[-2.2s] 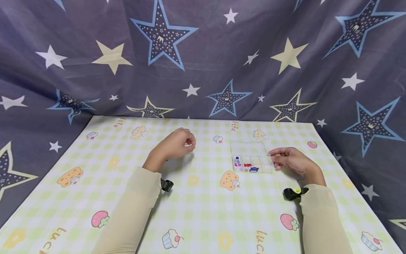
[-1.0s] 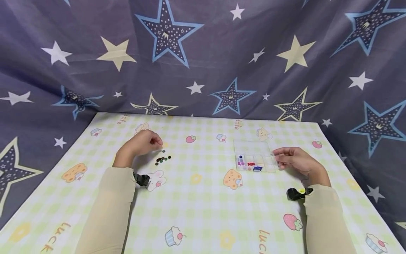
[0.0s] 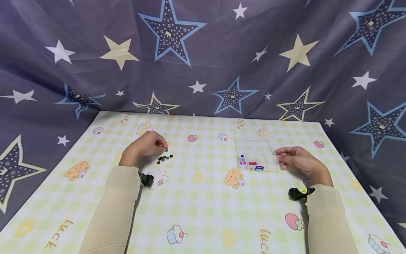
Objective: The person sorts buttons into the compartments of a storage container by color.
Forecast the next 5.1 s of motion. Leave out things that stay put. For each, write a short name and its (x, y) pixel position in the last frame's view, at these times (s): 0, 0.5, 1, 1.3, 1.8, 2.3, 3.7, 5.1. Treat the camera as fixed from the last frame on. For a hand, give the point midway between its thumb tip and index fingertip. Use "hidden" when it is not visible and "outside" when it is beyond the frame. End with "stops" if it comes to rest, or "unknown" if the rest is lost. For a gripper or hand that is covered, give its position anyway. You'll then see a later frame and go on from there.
green button: (166, 150) (167, 150) (167, 150) (166, 151) (167, 150) (177, 145) (218, 143) (251, 153)
left hand: (161, 149) (162, 150) (162, 151) (161, 151) (161, 150) (170, 146) (212, 144) (243, 153)

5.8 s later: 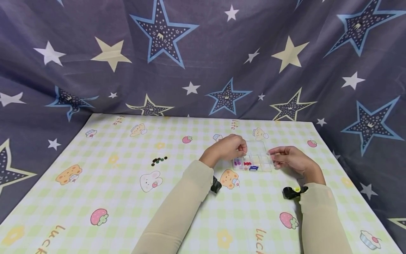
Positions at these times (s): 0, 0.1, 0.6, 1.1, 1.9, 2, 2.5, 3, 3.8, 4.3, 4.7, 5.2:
green button: (162, 159) (162, 159) (162, 159) (162, 159) (162, 159) (162, 159) (162, 159) (162, 159) (162, 159) (162, 159) (165, 157) (178, 152)
left hand: (239, 153) (239, 153) (224, 149) (202, 147) (171, 150) (168, 151) (156, 154) (157, 158) (157, 159) (156, 159) (159, 156) (171, 152)

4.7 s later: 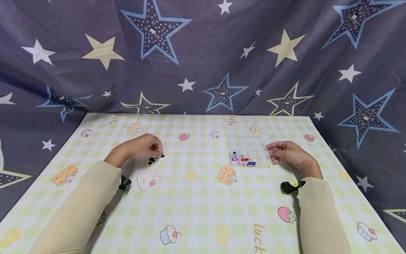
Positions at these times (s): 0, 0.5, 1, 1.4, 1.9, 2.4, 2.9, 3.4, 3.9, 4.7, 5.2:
green button: (162, 155) (174, 150) (187, 148) (200, 146) (217, 144) (230, 145) (242, 147) (244, 152) (242, 156) stops
left hand: (156, 155) (168, 150) (181, 148) (192, 145) (209, 144) (222, 145) (234, 147) (237, 150) (232, 149) (197, 147) (172, 151)

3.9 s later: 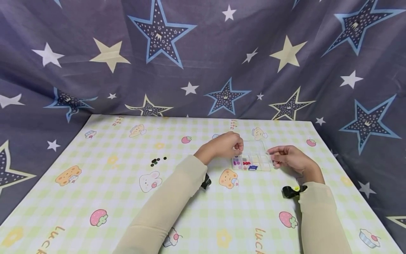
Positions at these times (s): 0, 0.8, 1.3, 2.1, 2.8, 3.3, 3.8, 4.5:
dark green button: (155, 163) (155, 163) (155, 163) (155, 163) (156, 163) (156, 163) (155, 164) (168, 155)
left hand: (234, 152) (200, 149) (175, 153) (150, 162) (152, 163) (151, 163) (149, 163) (162, 155)

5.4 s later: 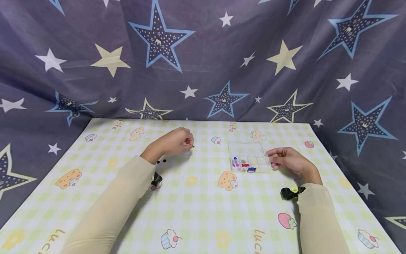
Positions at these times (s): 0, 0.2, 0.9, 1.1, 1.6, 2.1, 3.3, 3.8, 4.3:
dark green button: (193, 146) (198, 145) (220, 146) (226, 149) (237, 151) (245, 155) (247, 159) stops
left hand: (186, 146) (191, 145) (212, 146) (218, 148) (229, 151) (236, 155) (216, 152) (190, 151) (167, 156)

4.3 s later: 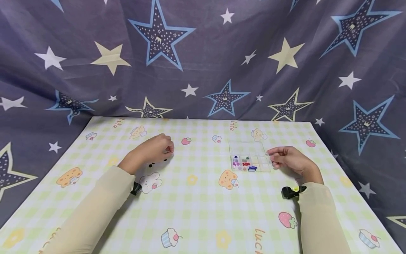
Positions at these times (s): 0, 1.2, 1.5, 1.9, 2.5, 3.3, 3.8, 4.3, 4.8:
black button: (165, 159) (165, 159) (166, 159) (166, 159) (168, 157) (192, 148) (207, 146) (223, 146) (241, 150)
left hand: (168, 154) (161, 159) (161, 159) (160, 159) (162, 157) (186, 148) (200, 146) (215, 146) (233, 150)

